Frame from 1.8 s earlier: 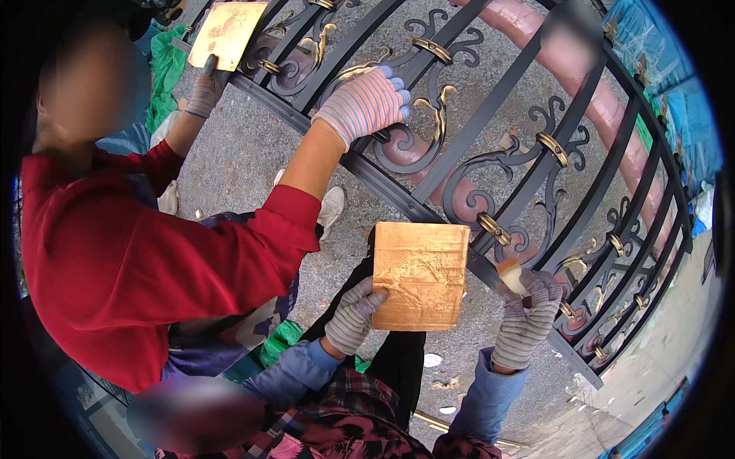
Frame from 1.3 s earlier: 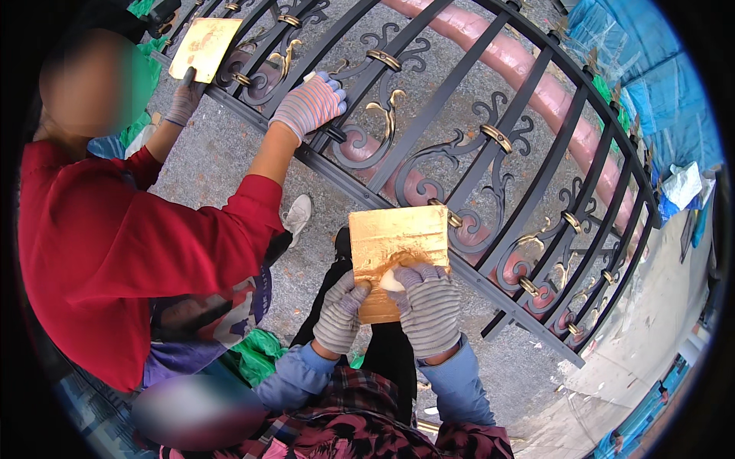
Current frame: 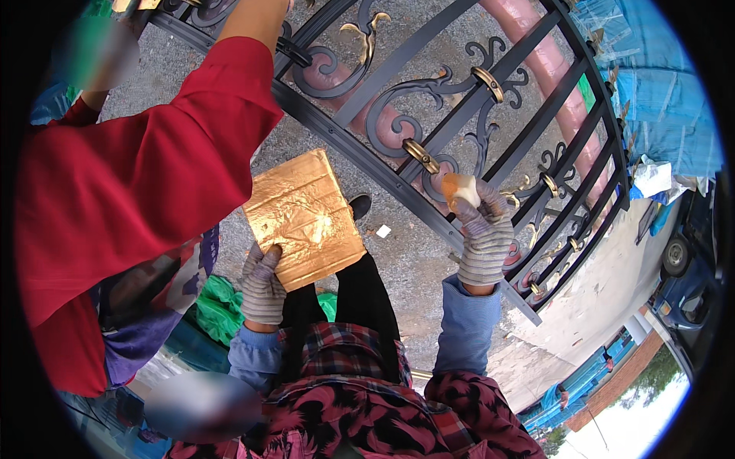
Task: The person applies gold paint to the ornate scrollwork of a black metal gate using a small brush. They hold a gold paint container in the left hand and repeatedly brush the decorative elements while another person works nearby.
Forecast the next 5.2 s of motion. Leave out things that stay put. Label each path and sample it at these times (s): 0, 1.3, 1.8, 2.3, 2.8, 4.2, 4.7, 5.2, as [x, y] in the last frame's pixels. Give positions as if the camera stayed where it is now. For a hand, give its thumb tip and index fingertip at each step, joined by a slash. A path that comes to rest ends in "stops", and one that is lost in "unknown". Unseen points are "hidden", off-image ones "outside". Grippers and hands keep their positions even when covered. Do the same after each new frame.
gold-coated cardboard palette: [302, 220] [300, 215] [299, 215] [300, 216] [300, 216] [214, 164] [161, 118] [176, 45]
small cream-handled paintbrush: [462, 190] [432, 164] [440, 161] [459, 166] [469, 159] [437, 94] [491, 99] [341, 84]
left hand: [275, 250]/[275, 228] [271, 242]/[274, 224] [269, 240]/[271, 222] [271, 242]/[274, 222] [268, 241]/[275, 221] [185, 198]/[197, 180] [133, 157]/[147, 141] [131, 66]/[151, 61]
right hand: [456, 204]/[474, 184] [426, 178]/[442, 162] [430, 171]/[445, 156] [447, 180]/[477, 162] [460, 174]/[486, 156] [426, 117]/[462, 87] [470, 113]/[506, 101] [317, 96]/[361, 85]

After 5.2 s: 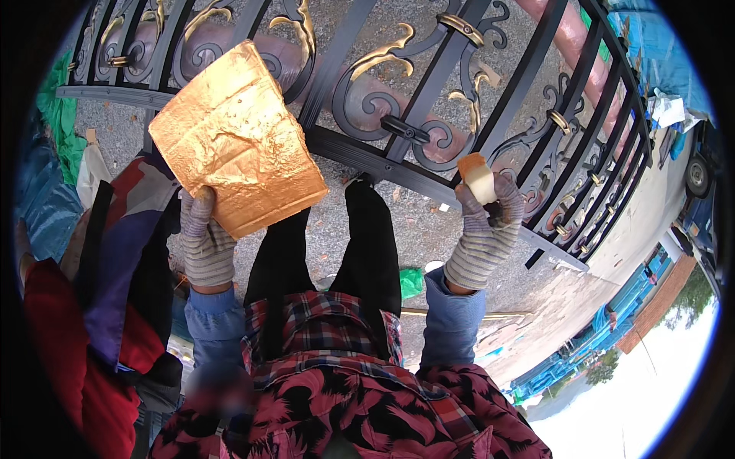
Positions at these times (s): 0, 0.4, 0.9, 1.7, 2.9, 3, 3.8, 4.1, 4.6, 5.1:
gold-coated cardboard palette: [238, 140] [236, 132] [235, 124] [227, 126] stops
small cream-handled paintbrush: [478, 179] [445, 174] [419, 148] [417, 140] [425, 142] [421, 138] [411, 141] [383, 129] [413, 141] [427, 145]
left hand: [201, 197]/[206, 165] [195, 176]/[204, 150] [185, 153]/[198, 138] [180, 151]/[194, 133] [178, 156]/[191, 138] [179, 155]/[192, 137] stops
right hand: [459, 191]/[496, 181] [424, 181]/[454, 174] [400, 155]/[425, 151] [406, 149]/[427, 143] [413, 151]/[432, 144] [416, 151]/[435, 145] [408, 151]/[425, 149] [379, 141]/[397, 135] [395, 142]/[415, 139] [415, 151]/[435, 147]

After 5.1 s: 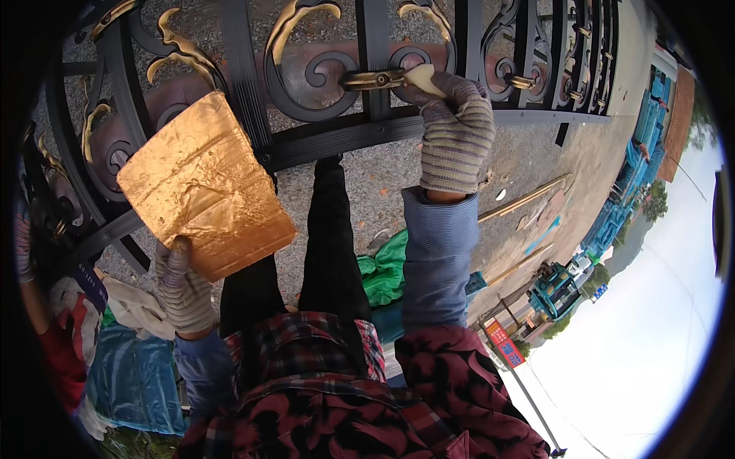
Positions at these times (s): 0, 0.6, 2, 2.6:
small cream-handled paintbrush: [421, 79] [411, 85] [349, 88] [421, 76]
right hand: [412, 91]/[431, 78] [415, 93]/[430, 79] [350, 102]/[368, 82] [420, 90]/[432, 73]

